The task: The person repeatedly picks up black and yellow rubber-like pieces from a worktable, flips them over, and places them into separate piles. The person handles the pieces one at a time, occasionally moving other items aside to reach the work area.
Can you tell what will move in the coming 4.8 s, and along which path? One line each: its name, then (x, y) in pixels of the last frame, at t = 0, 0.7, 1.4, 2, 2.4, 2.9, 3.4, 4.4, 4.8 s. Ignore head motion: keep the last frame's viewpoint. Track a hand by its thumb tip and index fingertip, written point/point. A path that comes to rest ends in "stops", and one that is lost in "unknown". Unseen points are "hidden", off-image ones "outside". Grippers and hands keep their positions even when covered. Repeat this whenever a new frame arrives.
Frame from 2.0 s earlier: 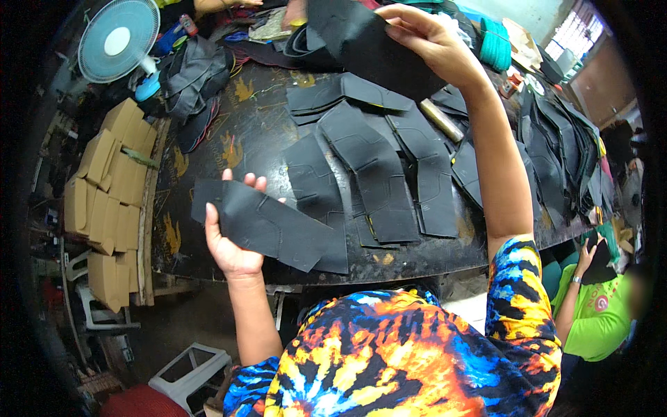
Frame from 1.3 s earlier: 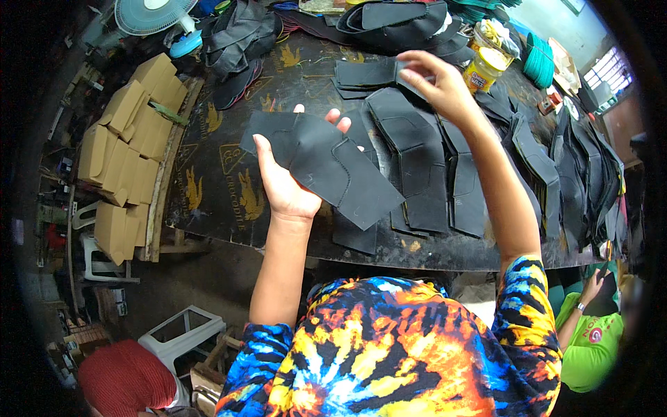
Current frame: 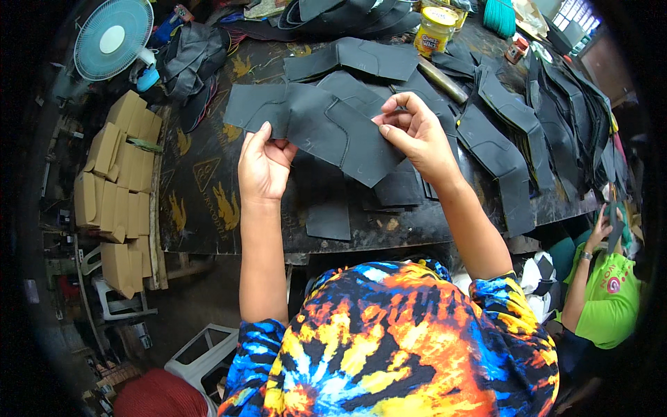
black stitched rubber piece: (315, 123) (308, 114) (312, 114) (320, 113) (380, 91) (486, 118) (500, 121) (567, 164) (571, 165)
black stitched rubber piece: (325, 198) (325, 198) (325, 198) (325, 198) (325, 198) (318, 171) (286, 168) (293, 144) (293, 144)
stack of black rubber pieces: (394, 179) (394, 179) (394, 179) (394, 179) (394, 179) (394, 179) (394, 179) (401, 131) (390, 130)
left hand: (262, 124)/(270, 115) (271, 141)/(267, 136) (293, 145)/(284, 144) (290, 140)/(284, 132) (286, 127)/(286, 100) (297, 158)/(275, 136) (263, 162)/(243, 144) (343, 162)/(313, 122) (324, 160)/(302, 126)
right hand: (383, 128)/(385, 109) (398, 114)/(396, 91) (413, 113)/(410, 88) (409, 111)/(405, 85) (404, 133)/(406, 90) (500, 128)/(501, 106) (514, 130)/(516, 109) (588, 170)/(588, 156) (595, 177)/(593, 164)

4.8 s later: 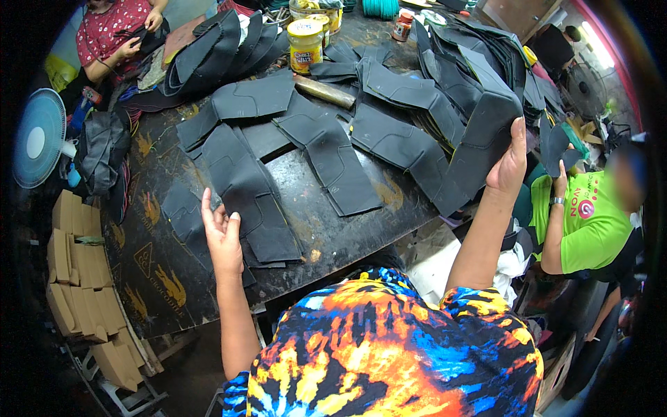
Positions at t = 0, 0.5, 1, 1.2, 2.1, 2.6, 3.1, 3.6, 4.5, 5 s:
black stitched rubber piece: (487, 120) (487, 119) (489, 121) (491, 122) (406, 117) (305, 206) stops
stack of black rubber pieces: (245, 190) (233, 182) stops
stack of black and yellow rubber pieces: (409, 148) (409, 148) (409, 148) (409, 148) (409, 148) (409, 148) (409, 148) (409, 148) (406, 148) (416, 127)
left hand: (235, 214)/(208, 189) (240, 215)/(208, 194) (239, 217)/(206, 199) (238, 217)/(205, 199) (245, 223)/(208, 203) (323, 240)/(300, 205) stops
right hand: (518, 121)/(512, 108) (519, 121)/(506, 107) (520, 124)/(505, 108) (521, 125)/(507, 109) (433, 142)/(426, 116) (376, 187)/(374, 175) (417, 127)/(419, 122) (417, 121)/(420, 114) (408, 175)/(431, 122) (428, 149)/(440, 117)

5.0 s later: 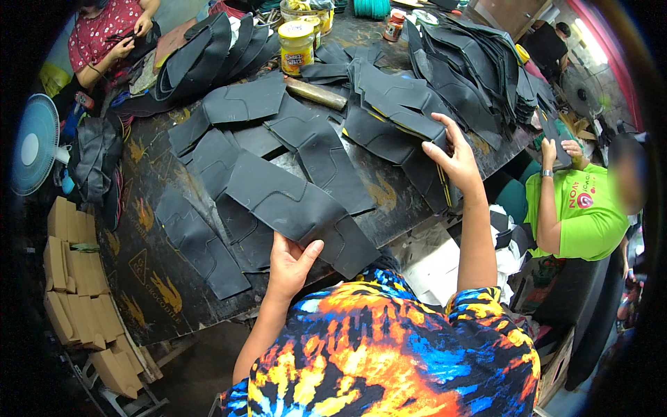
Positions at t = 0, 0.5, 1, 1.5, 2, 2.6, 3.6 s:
black stitched rubber piece: (302, 210) (303, 210) (309, 206) (343, 188) (415, 90) (409, 91) (406, 92)
stack of black and yellow rubber pieces: (409, 127) (396, 142) (391, 150) (395, 155) stops
left hand: (320, 244)/(296, 208) (321, 244)/(297, 207) (323, 239)/(301, 203) (346, 236)/(347, 191) (155, 228)/(136, 213) (147, 238)/(132, 232) (151, 236)/(134, 229)
right hand: (421, 149)/(433, 117) (399, 171)/(414, 115) (380, 188)/(402, 121) (358, 226)/(354, 135) (421, 115)/(424, 65) (410, 118)/(417, 74) (412, 110)/(427, 72)

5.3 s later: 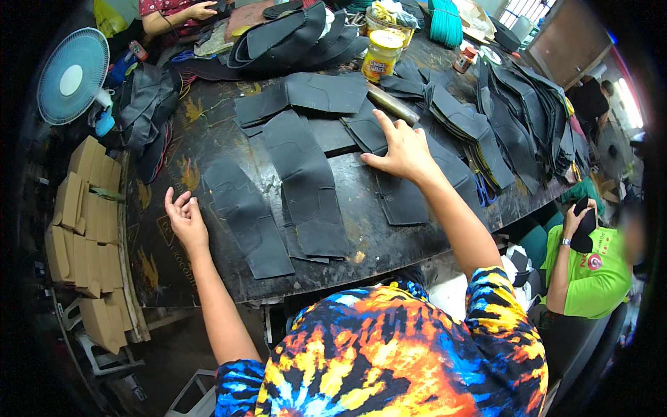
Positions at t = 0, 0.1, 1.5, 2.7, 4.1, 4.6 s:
stack of black rubber pieces: (300, 95) (300, 95) (297, 89) (298, 177) (348, 173) (365, 176)
stack of black rubber pieces: (388, 167) (388, 167) (388, 167) (381, 155) (348, 181) (365, 183)
left hand: (191, 199)/(170, 188) (192, 198)/(171, 187) (194, 197)/(171, 188) (293, 187)/(289, 157) (351, 196)/(343, 162) (373, 190)/(356, 158)
right hand: (365, 160)/(378, 111) (366, 159)/(377, 111) (319, 110)/(305, 65) (393, 162)/(406, 147) (367, 191)/(362, 148) (378, 212)/(373, 160)

